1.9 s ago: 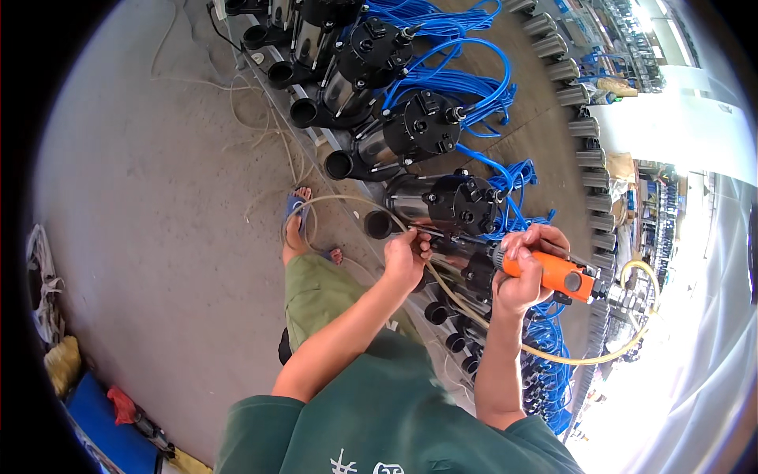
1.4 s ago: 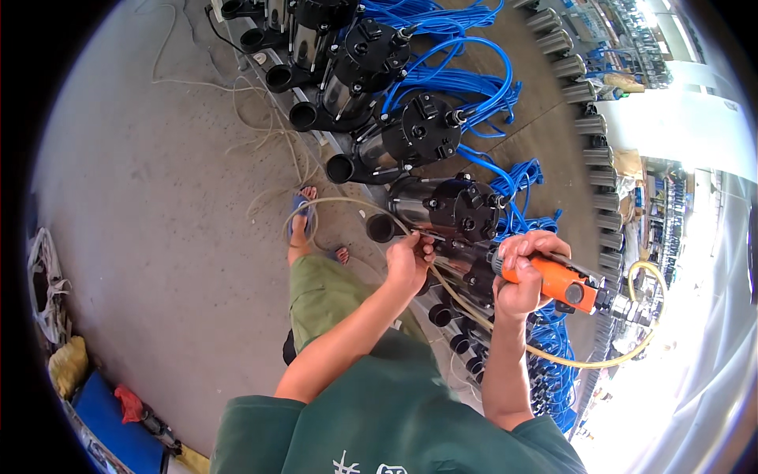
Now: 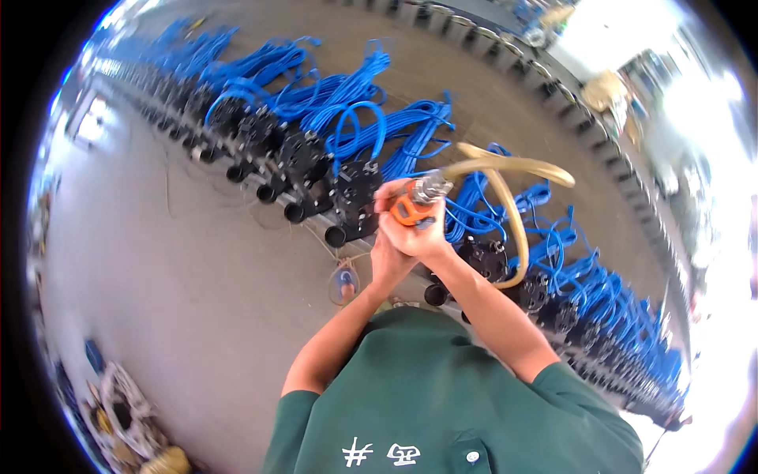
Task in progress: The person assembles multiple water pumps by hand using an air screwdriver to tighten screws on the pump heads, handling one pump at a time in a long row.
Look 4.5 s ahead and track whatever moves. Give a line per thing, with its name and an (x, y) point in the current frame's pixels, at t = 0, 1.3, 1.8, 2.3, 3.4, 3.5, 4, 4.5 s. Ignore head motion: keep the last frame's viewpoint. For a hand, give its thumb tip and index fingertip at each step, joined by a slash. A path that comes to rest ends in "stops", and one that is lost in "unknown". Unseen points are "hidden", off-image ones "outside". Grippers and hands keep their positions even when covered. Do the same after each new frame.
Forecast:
orange air screwdriver: (415, 205) (464, 161) (489, 173) (482, 251) (653, 384) (650, 378) (627, 365) (615, 343)
yellow air hose: (519, 231) (556, 200) (582, 226) (568, 295) (651, 442) (646, 443) (640, 403) (633, 391)
left hand: (420, 249)/(394, 215) (421, 258)/(405, 213) (423, 259)/(406, 210) (423, 259)/(405, 210) (495, 347)/(482, 351) (516, 360)/(495, 370) (662, 393)/(612, 417) (665, 366)/(618, 396)
right hand: (383, 214)/(381, 199) (427, 164)/(431, 148) (453, 170)/(457, 148) (448, 244)/(456, 227) (644, 368)/(661, 350) (641, 362)/(656, 346) (610, 345)/(623, 328) (602, 327)/(614, 310)

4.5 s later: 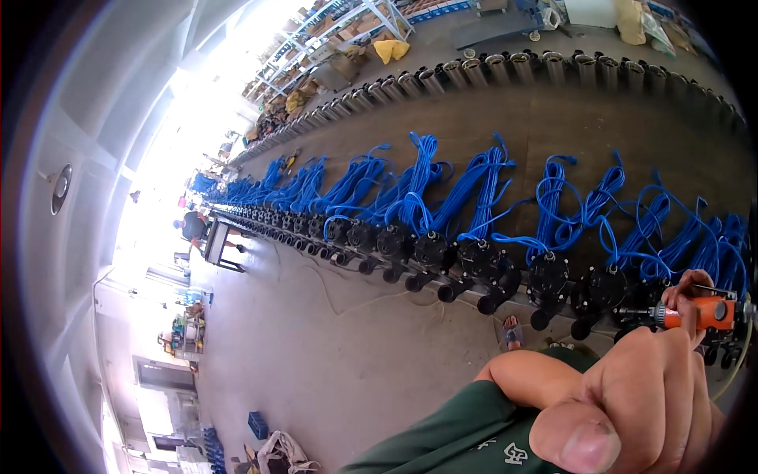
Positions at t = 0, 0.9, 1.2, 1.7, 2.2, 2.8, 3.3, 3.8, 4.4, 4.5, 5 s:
orange air screwdriver: (703, 313) (706, 292) (697, 288) (660, 285) (647, 291) (572, 273) (556, 261) (611, 281) (594, 274) (607, 257) (587, 255)
yellow air hose: hidden (737, 352) (738, 343) (700, 348) (694, 339) (614, 300) (618, 290) (657, 307) (628, 269) (656, 235) (585, 270)
left hand: (612, 336)/(599, 388) (625, 282)/(607, 357) (599, 265)/(594, 349) (349, 392)/(351, 397) (453, 322)/(461, 335) (535, 303)/(534, 299) (534, 304)/(535, 298) (492, 249)/(494, 247) (551, 280)/(557, 282) (549, 283)/(552, 284) (553, 286)/(557, 285)
right hand: (681, 299)/(691, 271) (682, 279)/(690, 252) (666, 271)/(678, 246) (626, 271)/(635, 251) (618, 283)/(624, 258) (541, 279)/(538, 257) (526, 276)/(523, 264) (568, 283)/(569, 262) (560, 273)/(572, 257) (571, 263)/(583, 249) (567, 247)/(575, 235)

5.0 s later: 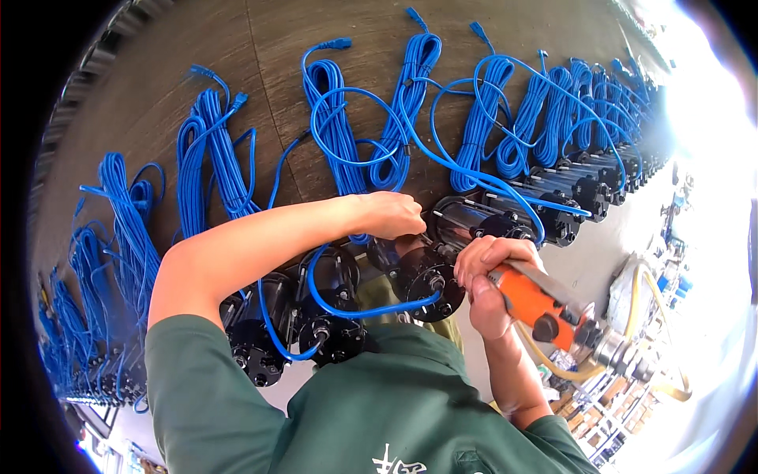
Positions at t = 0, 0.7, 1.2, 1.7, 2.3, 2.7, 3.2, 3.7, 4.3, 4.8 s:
orange air screwdriver: (535, 308) (538, 279) (500, 314) (472, 307) (592, 372) (560, 337) (536, 313) (471, 333) (539, 238) (516, 234)
yellow air hose: (568, 374) (593, 353) (560, 374) (572, 265) (602, 403) (597, 381) (607, 357) (586, 337) (621, 267) (619, 257)
black and steel water pump: (420, 275) (420, 275) (420, 275) (420, 275) (420, 275) (420, 275) (420, 275) (409, 273) (405, 252) (411, 259)
left hand: (401, 237)/(404, 232) (374, 244)/(369, 241) (374, 249)/(368, 246) (358, 203)/(358, 200) (430, 273)/(440, 274) (429, 245)/(431, 242) (424, 244)/(432, 241) (430, 247)/(362, 257) (418, 248)/(359, 249) (422, 249)/(364, 253)
right hand: (473, 275)/(485, 256) (478, 259)/(491, 227) (425, 302)/(426, 275) (408, 308)/(397, 296) (566, 366)/(562, 342) (526, 327)/(518, 314) (491, 311)/(482, 300) (429, 345)/(417, 342) (477, 270)/(476, 259) (450, 265)/(441, 257)

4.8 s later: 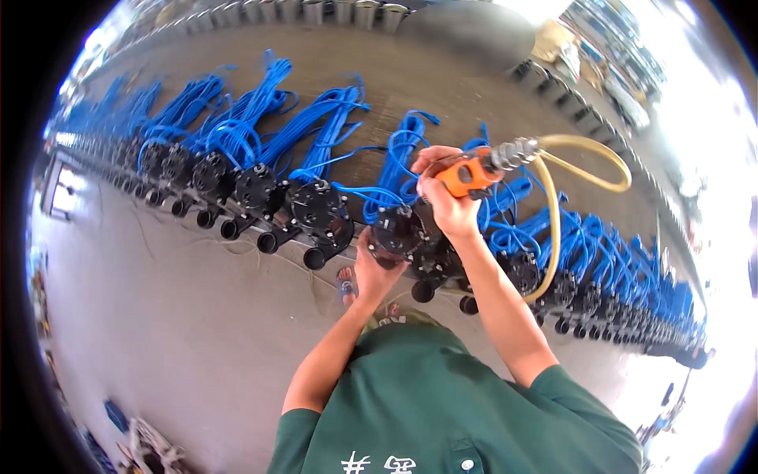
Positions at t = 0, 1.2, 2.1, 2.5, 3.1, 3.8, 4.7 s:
orange air screwdriver: (469, 174) (406, 228) (611, 309) (529, 269) (542, 265) (580, 271) (546, 248)
yellow air hose: (554, 237) (499, 252) (617, 373) (614, 312) (608, 302) (605, 271) (610, 242)
left hand: (404, 262)/(366, 229) (411, 263)/(379, 221) (407, 280)/(393, 267) (413, 269)/(412, 265) (424, 276)/(425, 271) (441, 247)/(450, 253) (443, 252)/(447, 253)
right hand: (425, 180)/(424, 156) (377, 241)/(372, 218) (570, 292)/(588, 261) (488, 273)/(492, 248) (493, 267)/(492, 241) (541, 260)/(552, 246) (512, 234)/(523, 224)

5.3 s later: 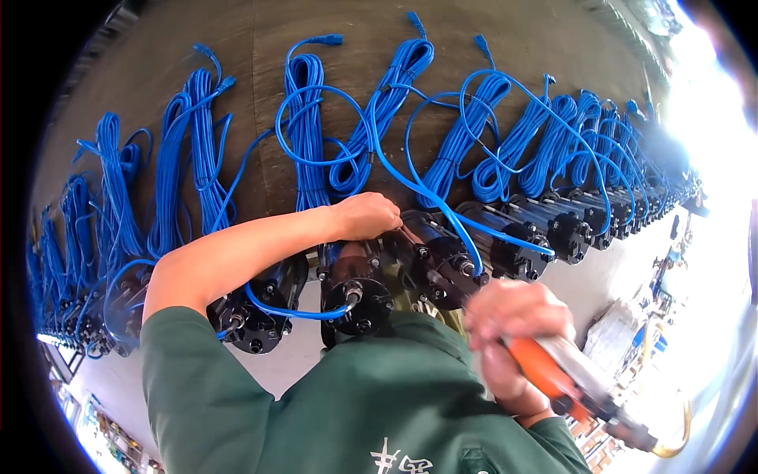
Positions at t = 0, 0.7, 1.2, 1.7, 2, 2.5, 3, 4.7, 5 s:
orange air screwdriver: (554, 373) (494, 306) (490, 336) (534, 368) (548, 338) (556, 332) (560, 337) (643, 353) (625, 342)
yellow air hose: (675, 450) (587, 400) (580, 391) (566, 403) (585, 383) (588, 379) (616, 368) (649, 374) (647, 374)
left hand: (384, 229)/(390, 226) (366, 202)/(358, 197) (421, 281)/(433, 279) (435, 234)/(441, 226) (434, 239)/(441, 234) (432, 244)/(439, 239) (427, 256)/(406, 262) (463, 257)/(457, 254) (454, 244)/(452, 241)
right hand: (482, 342)/(510, 323) (436, 281)/(435, 265) (437, 331)/(432, 329) (499, 354)/(486, 343) (515, 326)/(513, 312) (527, 321)/(525, 304) (515, 340)/(515, 328) (628, 351)/(644, 333) (596, 340)/(611, 324)

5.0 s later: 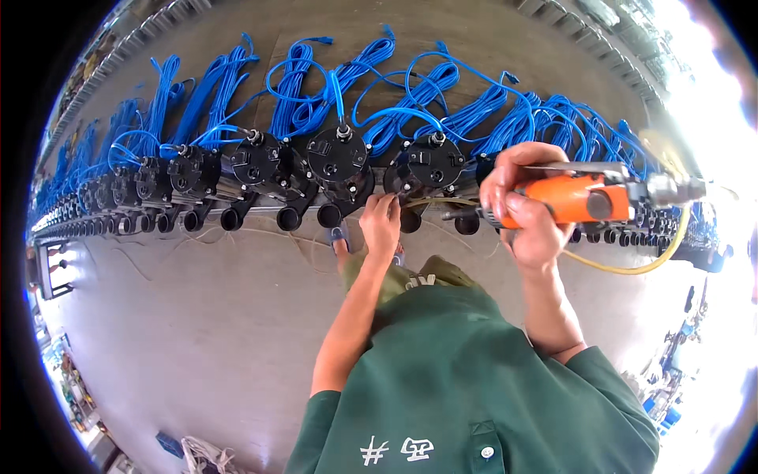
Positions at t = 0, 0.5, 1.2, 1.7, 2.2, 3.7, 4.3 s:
orange air screwdriver: (568, 200) (456, 142) (559, 198) (580, 149) (523, 145) (454, 133) (444, 131)
yellow air hose: (646, 268) (574, 199) (639, 199) (647, 142) (617, 144) (570, 121) (560, 146)
left hand: (395, 200)/(393, 197) (393, 201)/(391, 196) (424, 129)/(429, 127) (416, 180)/(420, 177) (418, 180)/(421, 181) (394, 132)/(394, 130) (406, 200)/(401, 193)
right hand: (512, 197)/(516, 153) (411, 163)/(408, 143) (502, 176)/(513, 158) (531, 142)/(559, 141) (481, 131)/(500, 119) (411, 125)/(417, 106) (404, 151)/(393, 124)

